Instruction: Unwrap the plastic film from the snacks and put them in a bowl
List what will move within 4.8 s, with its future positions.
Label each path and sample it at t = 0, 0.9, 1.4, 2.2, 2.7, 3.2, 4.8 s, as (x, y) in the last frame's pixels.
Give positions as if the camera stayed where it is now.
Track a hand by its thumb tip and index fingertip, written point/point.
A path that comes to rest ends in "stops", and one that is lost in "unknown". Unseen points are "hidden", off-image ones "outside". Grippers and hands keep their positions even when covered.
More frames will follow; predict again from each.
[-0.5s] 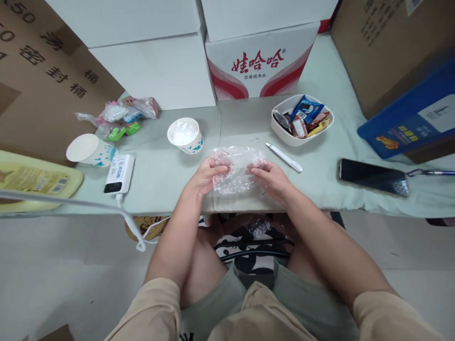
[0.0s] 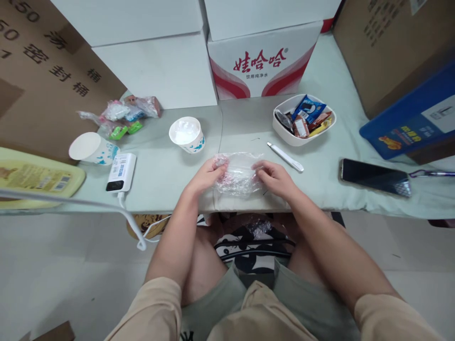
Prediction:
clear plastic film: (240, 174) (239, 172) (253, 158) (220, 137) (183, 134) (186, 139) hidden
left hand: (232, 167)/(228, 164) (228, 174)/(223, 159) (251, 176)/(246, 155) (210, 157)/(210, 157) (207, 164)/(207, 166) (208, 165)/(207, 168) unknown
right hand: (255, 172)/(252, 170) (251, 175)/(262, 148) (249, 172)/(253, 163) (216, 147)/(226, 143) (191, 138)/(188, 128) (183, 141)/(193, 136) (122, 123)/(125, 120)

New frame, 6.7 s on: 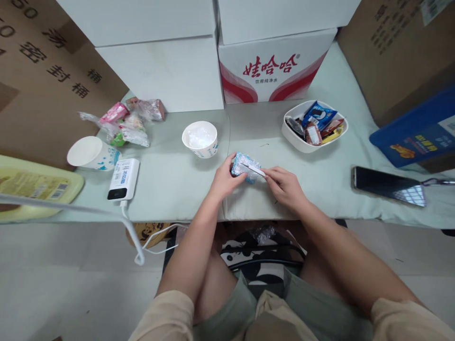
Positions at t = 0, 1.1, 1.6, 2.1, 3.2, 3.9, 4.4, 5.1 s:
blue snack packets: (245, 168) (257, 175) (256, 177) (251, 174) (281, 167) (322, 107) (318, 114) (318, 114)
clear plastic film: (247, 167) (250, 170) (242, 169) (242, 165) (244, 173) (253, 169) (253, 175) (259, 182)
white utility knife: (259, 172) (298, 167) stops
left hand: (246, 174)/(238, 154) (237, 157)/(235, 160) (220, 155)/(221, 155) (225, 157)/(223, 172) (217, 156)/(224, 156) (228, 161)/(227, 163) (228, 163)/(227, 166) (234, 169)/(232, 170)
right hand: (265, 177)/(254, 173) (268, 181)/(263, 164) (282, 174)/(274, 176) (270, 205)/(269, 214) (278, 168)/(278, 166) (316, 116)/(327, 103) (311, 113)/(319, 109) (263, 228)/(258, 206)

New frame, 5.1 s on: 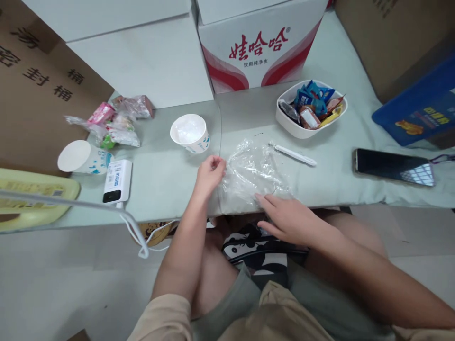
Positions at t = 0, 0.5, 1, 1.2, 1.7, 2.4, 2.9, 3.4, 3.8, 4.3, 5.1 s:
clear plastic film: (252, 174) (245, 181) (243, 183) (244, 181) (249, 185) (253, 175) (250, 176) (247, 177) (254, 179) (248, 178) (246, 188)
left hand: (226, 163)/(224, 164) (225, 176)/(234, 160) (219, 176)/(221, 157) (219, 173)/(216, 156) (220, 197)/(223, 197) (231, 196)/(226, 179) (211, 167)/(213, 172) (215, 174)/(211, 176) (230, 173)/(222, 162) (223, 168)/(219, 161) (220, 162)/(217, 157)
right hand: (259, 221)/(253, 199) (262, 183)/(253, 168) (261, 189)/(265, 163) (264, 187)/(267, 163) (276, 182)/(271, 166) (285, 167)/(287, 171) (282, 167)/(285, 165) (279, 174)/(283, 161) (279, 178)/(281, 156) (278, 180)/(279, 159) (291, 217)/(266, 198)

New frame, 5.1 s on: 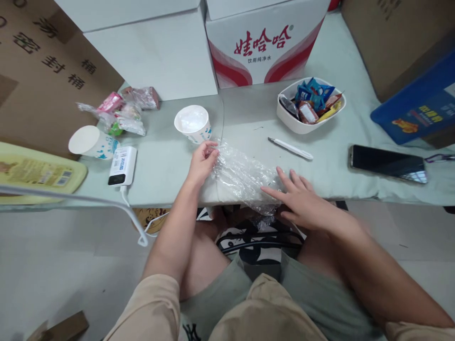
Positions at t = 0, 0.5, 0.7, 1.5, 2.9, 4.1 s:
clear plastic film: (243, 177) (248, 200) (243, 181) (246, 174) (245, 169) (243, 160)
left hand: (220, 151)/(217, 146) (229, 159)/(228, 149) (218, 144)/(226, 151) (224, 152)/(225, 160) (219, 154)/(226, 163) (240, 157)/(238, 157)
right hand: (285, 207)/(262, 188) (241, 183)/(246, 184) (246, 165)/(254, 165) (265, 161)/(259, 161) (268, 158)/(264, 166) (249, 162)/(258, 158)

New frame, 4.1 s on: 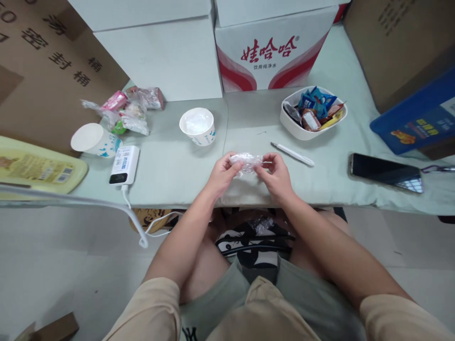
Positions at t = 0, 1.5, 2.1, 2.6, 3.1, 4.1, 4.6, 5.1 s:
clear plastic film: (246, 164) (203, 124) (206, 121) stops
white utility knife: (293, 154) (293, 154) (293, 154) (293, 154) (293, 154) (283, 152) (253, 166) (282, 155)
red and white snack packet: (135, 124) (135, 124) (135, 124) (135, 114) (159, 125) (228, 154) (222, 144) (246, 158)
clear plastic film: hidden hidden hidden (136, 113) (162, 124) (230, 153) (222, 144) (245, 158)
left hand: (245, 161)/(242, 161) (201, 143)/(199, 143) (187, 125)/(185, 120) (147, 125)/(138, 121) unknown
right hand: (252, 166)/(261, 162) (249, 173)/(246, 174) (248, 175)/(246, 178) (243, 179)/(242, 182) (253, 179)/(252, 181) (285, 160)/(283, 159) (260, 173)/(256, 178) (283, 159)/(281, 151)

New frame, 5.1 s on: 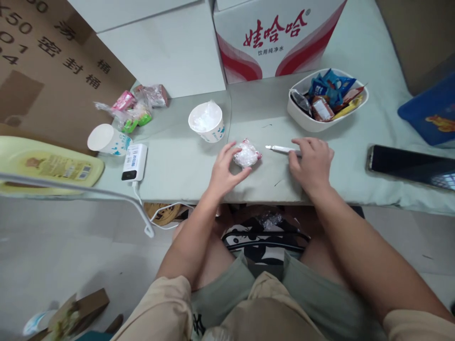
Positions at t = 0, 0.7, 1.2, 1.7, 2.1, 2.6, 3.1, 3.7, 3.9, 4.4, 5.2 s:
red and white snack packet: (246, 154) (244, 164) (245, 165) (241, 164) (239, 163) (240, 164) (254, 162) (282, 148) (278, 154) (307, 135) (310, 83)
clear plastic film: (247, 153) (238, 160) (236, 160) (234, 158) (233, 157) (235, 154) (234, 158) (237, 152) (229, 157) (220, 157) (226, 150)
left hand: (251, 169)/(244, 154) (228, 148)/(223, 154) (219, 146)/(215, 153) unknown
right hand: (289, 153)/(287, 145) (258, 172)/(255, 171) (269, 174)/(265, 174) (269, 170)/(261, 165) (248, 180)/(239, 172) (248, 178)/(241, 175) (253, 163)/(248, 156) (285, 153)/(273, 148) (288, 150)/(265, 153) (302, 141)/(298, 128) (317, 71)/(316, 81)

